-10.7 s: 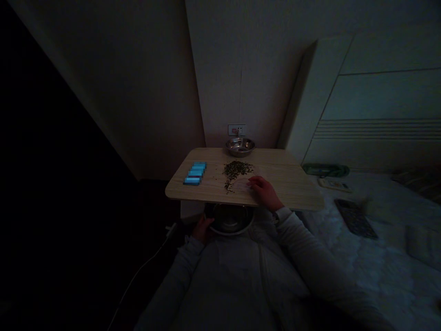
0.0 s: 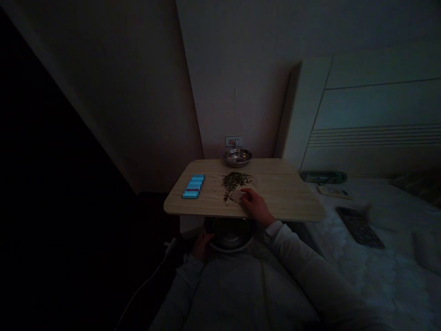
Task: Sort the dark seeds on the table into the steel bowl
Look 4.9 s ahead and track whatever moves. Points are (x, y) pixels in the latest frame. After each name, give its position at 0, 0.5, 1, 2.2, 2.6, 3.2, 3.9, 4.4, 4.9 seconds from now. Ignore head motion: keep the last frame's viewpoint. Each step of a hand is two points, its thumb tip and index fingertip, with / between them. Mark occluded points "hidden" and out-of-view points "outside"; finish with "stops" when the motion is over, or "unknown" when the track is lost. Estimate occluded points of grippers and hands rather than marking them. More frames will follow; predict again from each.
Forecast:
clear plastic scraper: (236, 196) (234, 198) (233, 201) (231, 204) (231, 207) (234, 195) stops
right hand: (241, 198)/(238, 192) (239, 201)/(235, 195) (240, 202)/(235, 197) (237, 206)/(232, 200) (237, 208)/(231, 203) (239, 197)/(234, 192) stops

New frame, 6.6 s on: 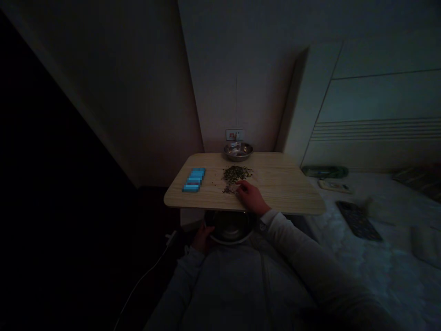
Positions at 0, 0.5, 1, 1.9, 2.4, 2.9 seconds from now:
clear plastic scraper: (233, 188) (231, 187) (228, 191) (227, 197) (236, 198) (242, 198)
right hand: (238, 190)/(233, 185) (235, 189)/(229, 185) (231, 191)/(226, 188) (230, 199)/(231, 195) (240, 200)/(239, 195) (248, 200)/(245, 195)

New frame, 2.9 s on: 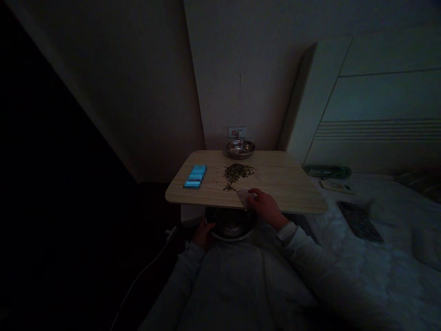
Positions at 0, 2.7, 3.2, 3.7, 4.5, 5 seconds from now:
clear plastic scraper: (243, 196) (244, 183) (239, 184) (236, 191) (244, 191) (245, 194)
right hand: (249, 198)/(247, 193) (250, 183)/(246, 178) (246, 184)/(241, 180) (243, 190)/(237, 186) (251, 190)/(248, 187) (251, 192)/(249, 190)

